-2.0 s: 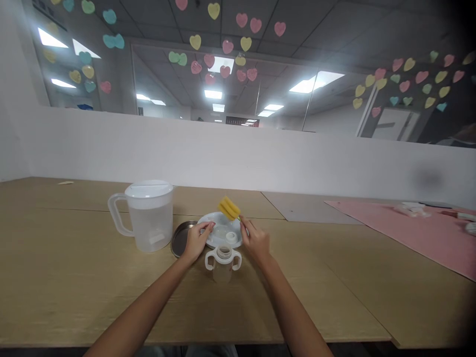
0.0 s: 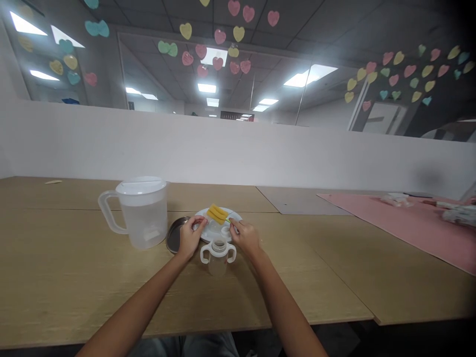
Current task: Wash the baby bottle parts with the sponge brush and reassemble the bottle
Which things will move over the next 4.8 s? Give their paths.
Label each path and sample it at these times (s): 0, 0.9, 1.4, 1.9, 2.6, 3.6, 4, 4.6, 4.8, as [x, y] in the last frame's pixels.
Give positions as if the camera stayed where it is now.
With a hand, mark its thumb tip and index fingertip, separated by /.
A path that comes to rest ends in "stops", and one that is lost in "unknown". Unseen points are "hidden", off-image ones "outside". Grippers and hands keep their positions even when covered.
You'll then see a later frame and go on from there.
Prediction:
yellow sponge brush: [223, 217] [221, 219] [224, 215] [224, 213] [223, 216] [232, 212] [222, 220] [217, 224] [216, 224]
clear nipple with straw: [203, 219] [205, 221] [204, 221] [197, 214] [184, 222] [179, 228] stops
clear bottle cap: [217, 226] [217, 226] [217, 226] [217, 226] [217, 226] [214, 224] [203, 216] [210, 219] [210, 219]
left hand: [205, 220]/[204, 219] [207, 222]/[207, 223] [208, 223]/[204, 223] [199, 218]/[196, 215] [188, 220]/[184, 223] [208, 227]/[215, 217] [201, 221]/[199, 210] [208, 223]/[208, 212] [207, 225]/[207, 213]

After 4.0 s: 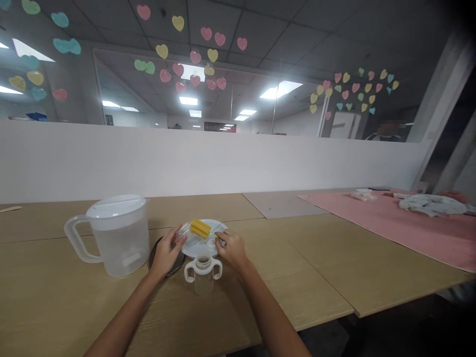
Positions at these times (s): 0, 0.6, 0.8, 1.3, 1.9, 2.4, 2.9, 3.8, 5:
yellow sponge brush: [207, 232] [202, 236] [201, 236] [204, 236] [211, 226] [214, 224] [215, 224] [216, 224] [204, 235]
clear bottle cap: [185, 231] [192, 233] [192, 233] [193, 236] [177, 231] [169, 241] stops
small white straw weight: hidden hidden hidden hidden hidden hidden hidden [196, 227] [182, 238]
left hand: [185, 236]/[183, 224] [192, 237]/[192, 225] [191, 239]/[191, 227] [190, 245]/[191, 236] [177, 239]/[179, 228] [172, 246]/[173, 228] [170, 246]/[173, 234] [199, 234]/[198, 225] [181, 238]/[185, 237]
right hand: [218, 237]/[214, 234] [215, 242]/[210, 234] [215, 242]/[210, 235] [216, 236]/[212, 234] [222, 230]/[218, 228] [223, 229]/[221, 226] [223, 230]/[221, 227] [224, 230]/[221, 228] [216, 240]/[211, 236]

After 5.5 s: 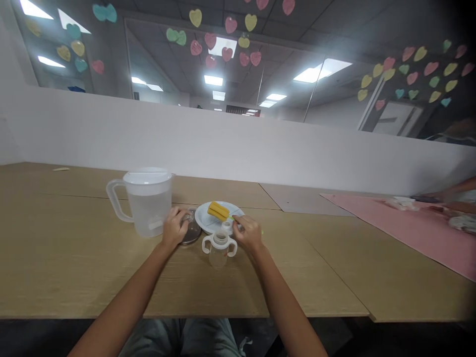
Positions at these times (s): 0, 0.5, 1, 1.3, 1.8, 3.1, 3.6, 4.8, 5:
yellow sponge brush: [225, 214] [228, 212] [239, 207] [242, 201] [222, 215] [215, 211] [238, 202] stops
white screw collar ring: [226, 225] [226, 225] [226, 222] [222, 206] [204, 208] [196, 210] [188, 217] [189, 225] [190, 231]
left hand: [187, 218]/[192, 215] [189, 215]/[194, 208] [229, 227]/[226, 226] [221, 210]/[221, 210] [202, 209]/[203, 210] [202, 216]/[195, 200] [190, 217]/[191, 209] [190, 223]/[192, 214] [191, 218]/[193, 213]
right hand: [236, 221]/[231, 217] [238, 219]/[235, 215] [246, 215]/[243, 211] [245, 213]/[243, 207] [232, 221]/[227, 216] [233, 218]/[225, 209] [246, 213]/[243, 205] stops

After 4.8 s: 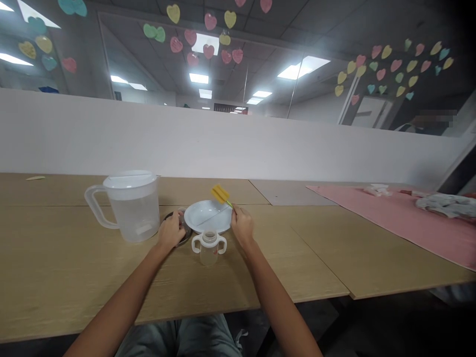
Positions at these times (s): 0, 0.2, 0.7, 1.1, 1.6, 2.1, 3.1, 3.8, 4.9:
left hand: [180, 224]/[182, 214] [181, 219]/[182, 213] [221, 245]/[215, 224] [221, 248]/[215, 226] [222, 250]/[217, 231] [222, 251]/[216, 228] [222, 251]/[219, 234] [225, 255]/[222, 236] [225, 255]/[223, 239]

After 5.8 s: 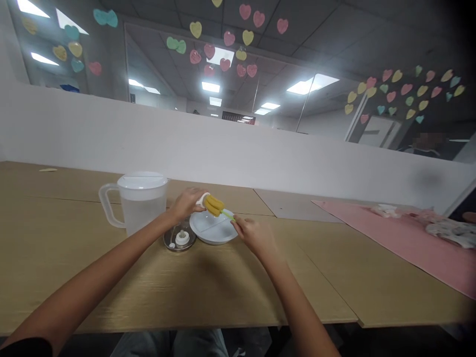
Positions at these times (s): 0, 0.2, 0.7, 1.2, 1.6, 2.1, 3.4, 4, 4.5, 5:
yellow sponge brush: [222, 210] [226, 213] [226, 214] [256, 222] [247, 230] [245, 221] stops
baby bottle with white handles: [194, 202] [212, 210] [211, 211] [197, 202] [215, 269] [218, 258] stops
clear nipple with straw: [175, 228] [175, 228] [175, 228] [175, 228] [175, 228] [175, 228] [174, 224] [176, 225] [184, 205] [204, 224]
thin wire straw brush: [218, 224] [218, 224] [218, 224] [218, 224] [218, 224] [216, 225] [223, 214] [230, 216] [234, 210] [235, 207]
left hand: [207, 207]/[210, 195] [217, 216]/[223, 205] [216, 217]/[224, 208] [204, 204]/[210, 196] [220, 282]/[222, 249] [226, 271]/[222, 245] [178, 227]/[175, 234] [179, 226]/[174, 234] [182, 215]/[185, 211] [205, 224]/[206, 221]
right hand: [235, 221]/[236, 219] [234, 218]/[238, 222] [235, 219]/[239, 226] [268, 233]/[267, 241] [250, 238]/[251, 239] [227, 215]/[226, 217] [227, 214]/[223, 212] [231, 212]/[227, 209] [235, 211]/[234, 204] [237, 207]/[229, 209]

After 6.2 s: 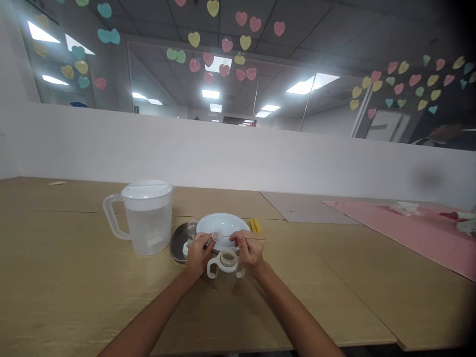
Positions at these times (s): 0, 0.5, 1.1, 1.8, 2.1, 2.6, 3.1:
thin wire straw brush: [241, 238] [239, 235] [238, 235] [237, 233] [235, 235] [236, 237] [231, 231]
right hand: [240, 235]/[228, 242] [236, 234]/[227, 242] [236, 234]/[228, 245] [232, 231]/[228, 244] [223, 235]/[217, 238] [240, 240]/[232, 233] [232, 232]/[225, 231]

